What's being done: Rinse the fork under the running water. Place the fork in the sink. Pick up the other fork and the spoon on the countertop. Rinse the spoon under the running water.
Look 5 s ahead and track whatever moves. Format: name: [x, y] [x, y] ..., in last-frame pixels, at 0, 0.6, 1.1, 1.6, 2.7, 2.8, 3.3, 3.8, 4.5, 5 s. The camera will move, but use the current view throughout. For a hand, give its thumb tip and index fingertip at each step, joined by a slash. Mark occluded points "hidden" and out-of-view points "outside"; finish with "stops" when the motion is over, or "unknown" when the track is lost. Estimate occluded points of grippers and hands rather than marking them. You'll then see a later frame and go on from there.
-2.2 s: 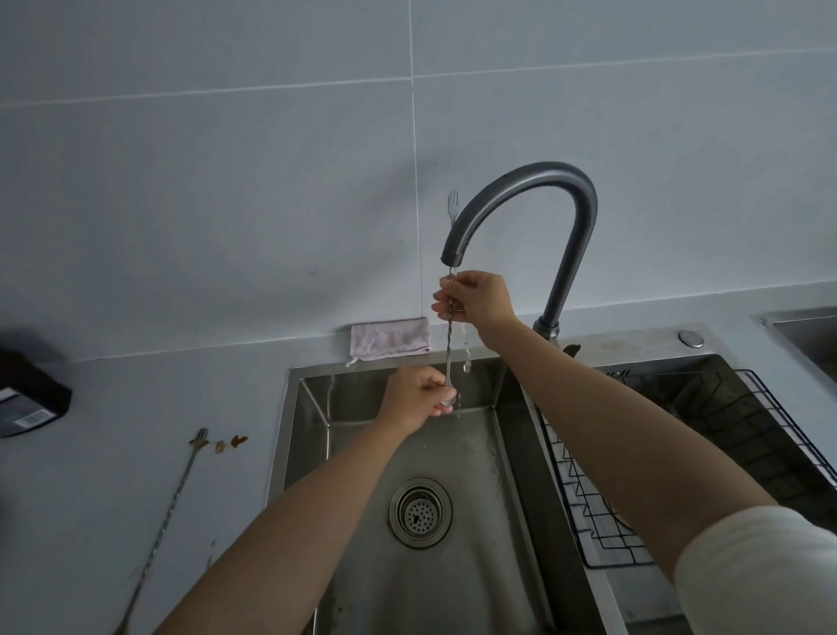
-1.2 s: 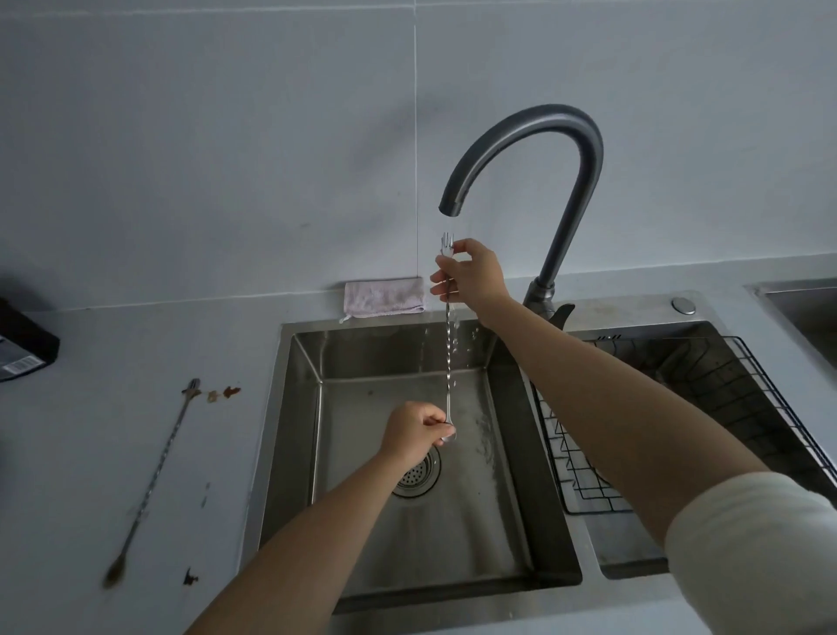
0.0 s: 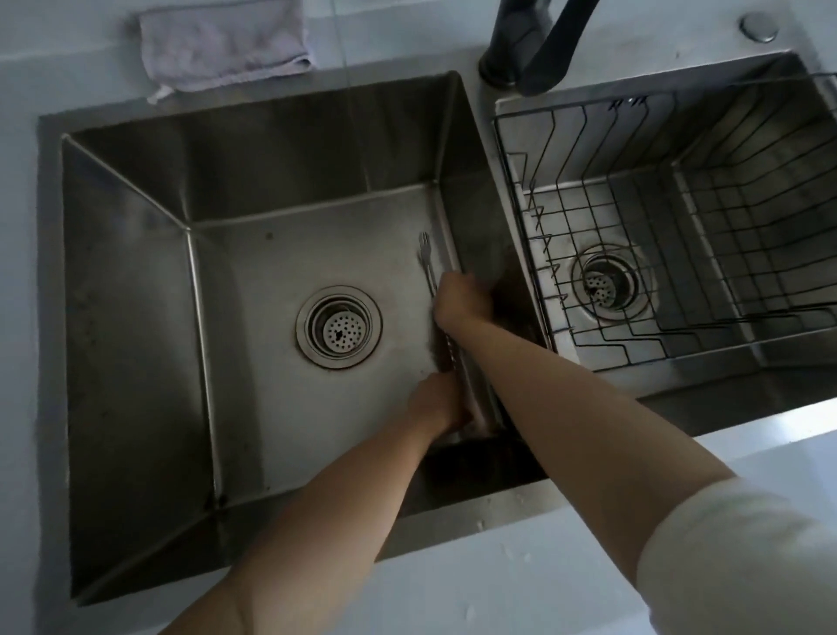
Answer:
twisted metal bar spoon with fork end: [449, 340] [451, 347] [426, 317] stops
left hand: [467, 406]/[460, 392] [470, 389]/[458, 392] [272, 317]/[227, 236] outside outside outside outside outside outside outside
right hand: [454, 290]/[447, 286] [438, 294]/[444, 283] [275, 250]/[321, 144] outside outside outside [44, 142]/outside outside outside outside

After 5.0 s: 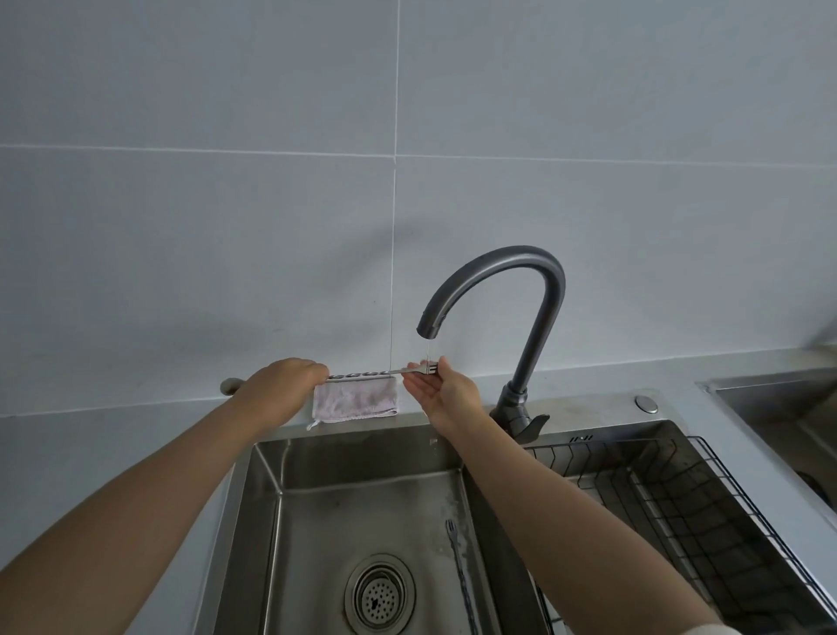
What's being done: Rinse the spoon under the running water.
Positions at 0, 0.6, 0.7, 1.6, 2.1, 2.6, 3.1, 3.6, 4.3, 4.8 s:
twisted metal bar spoon with fork end: [336, 377] [334, 388] [335, 389] [337, 390] [339, 392] [360, 392] [371, 389] [369, 383] [345, 377] [354, 367]
left hand: [301, 374]/[316, 378] [306, 394]/[306, 405] [307, 392]/[306, 405] [312, 393]/[312, 397] [303, 410]/[302, 416] [334, 395]/[324, 410] [352, 384]/[344, 394] [320, 419]/[323, 411] [290, 417]/[304, 402] [292, 392]/[315, 386]
right hand: [439, 358]/[416, 364] [428, 365]/[409, 378] [430, 365]/[405, 379] [407, 369]/[405, 372] [435, 357]/[403, 368] [428, 363]/[405, 375] [434, 362]/[412, 374] [431, 370]/[410, 379] [444, 358]/[421, 369] [429, 388]/[423, 386]

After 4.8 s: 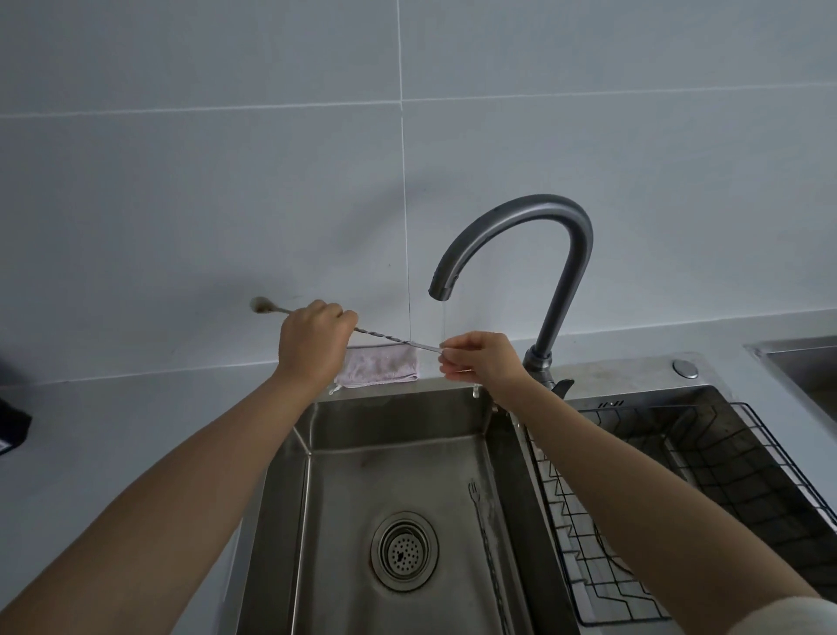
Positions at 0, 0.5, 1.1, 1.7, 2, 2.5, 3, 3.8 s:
twisted metal bar spoon with fork end: [365, 331] [424, 281] [456, 270] [463, 278] [459, 285] [448, 306] [442, 333] [414, 375]
left hand: [306, 357]/[328, 351] [403, 312]/[406, 282] [445, 330]/[448, 323] [443, 329]/[447, 335] [441, 337]/[445, 340] [424, 367]/[426, 373] [412, 408]/[415, 403] [384, 449]/[390, 453]
right hand: [445, 353]/[439, 351] [449, 367]/[450, 368] [430, 347]/[429, 353] [438, 322]/[441, 315] [440, 314]/[437, 325] [434, 311]/[430, 326] [432, 321]/[431, 321] [431, 317]/[418, 333]

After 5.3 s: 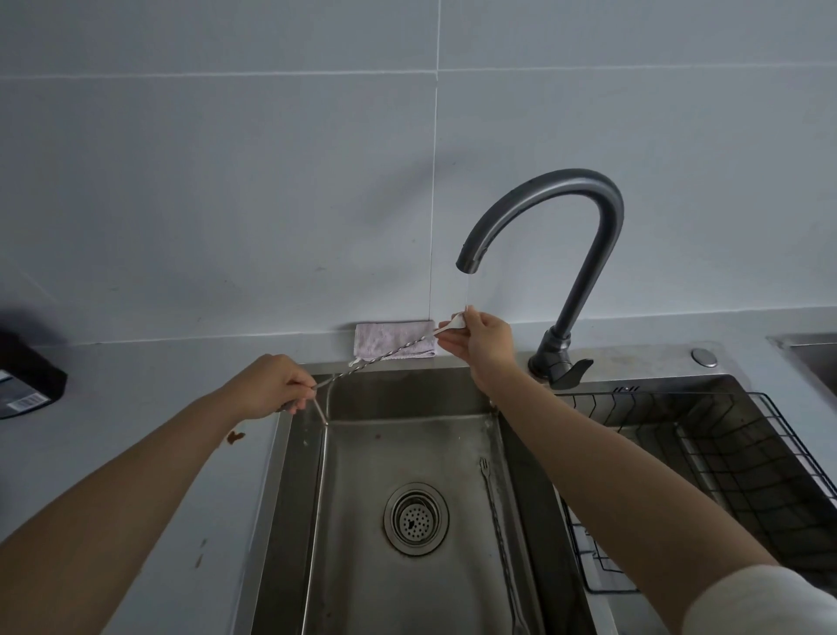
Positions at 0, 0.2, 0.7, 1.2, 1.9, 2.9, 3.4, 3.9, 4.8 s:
twisted metal bar spoon with fork end: [375, 360] [374, 359] [374, 352] [379, 356] [382, 353] [411, 336] [441, 328] [472, 288] [518, 224]
left hand: [313, 389]/[307, 408] [310, 392]/[301, 411] [316, 385]/[312, 402] [322, 397]/[321, 414] [323, 378]/[321, 381] [369, 378]/[364, 381] [401, 378]/[394, 381] [436, 340]/[430, 340] [468, 296]/[468, 303]
right hand: [468, 309]/[451, 318] [455, 311]/[456, 310] [447, 305]/[447, 304] [448, 301]/[447, 300] [469, 313]/[452, 314] [471, 280]/[453, 291] [472, 286]/[460, 300] [453, 300]/[445, 301] [506, 229]/[488, 225]

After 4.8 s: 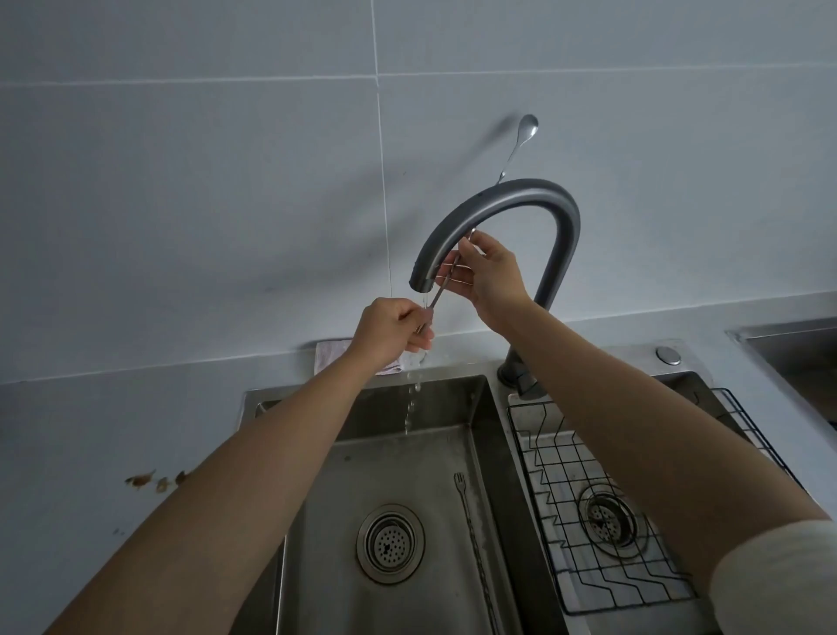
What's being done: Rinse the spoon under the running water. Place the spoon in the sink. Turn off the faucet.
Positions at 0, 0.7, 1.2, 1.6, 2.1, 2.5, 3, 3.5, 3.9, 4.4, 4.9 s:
twisted metal bar spoon with fork end: [469, 240] [422, 315] [423, 411] [433, 444] [445, 514] [449, 561] [447, 566] [457, 567] stops
dark faucet lever handle: [532, 390] [532, 390] [532, 390] [532, 390] [532, 390] [532, 390] [532, 390] [532, 390] [535, 385] [537, 383] [537, 372]
left hand: [427, 312]/[429, 319] [411, 410]/[413, 401] [434, 500]/[437, 503] [446, 533]/[450, 540] [467, 594]/[456, 609] [466, 634]/[460, 624] [455, 630]/[450, 621] [442, 516]/[430, 510] [446, 275]/[435, 243] [463, 221]/[492, 178] [460, 221]/[494, 179]
right hand: [461, 241]/[444, 236] [413, 322]/[412, 330] [414, 339]/[412, 345] [421, 355]/[421, 358] [440, 470]/[432, 455] [448, 521]/[444, 526] [448, 519]/[448, 521] [444, 476]/[454, 439] [521, 390]/[534, 354] [558, 349]/[520, 364] [556, 323]/[530, 353]

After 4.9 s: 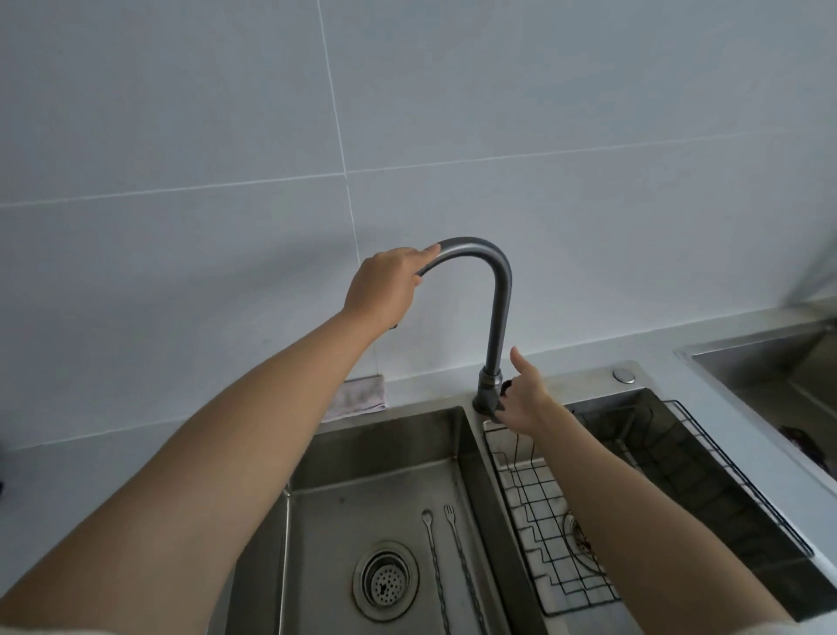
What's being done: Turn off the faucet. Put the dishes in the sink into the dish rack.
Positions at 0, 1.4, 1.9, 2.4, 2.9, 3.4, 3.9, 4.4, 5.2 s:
twisted metal bar spoon with fork end: [467, 576] [471, 579] [468, 583] [446, 525] [585, 478] [625, 548] [620, 560] [634, 557] [634, 557]
left hand: [412, 272]/[435, 240] [473, 606]/[473, 609] [473, 604]/[473, 609] [435, 562]/[435, 562] [541, 481]/[547, 487] [594, 547]/[594, 550] [587, 549]/[591, 558] [489, 510]/[498, 499] [434, 558]/[424, 575]
right hand: [506, 349]/[492, 379] [459, 549]/[456, 546] [453, 548]/[450, 543] [447, 490]/[446, 492] [606, 466]/[595, 467] [658, 530]/[644, 531] [655, 534]/[643, 539] [535, 498]/[527, 495] [453, 608]/[452, 609]

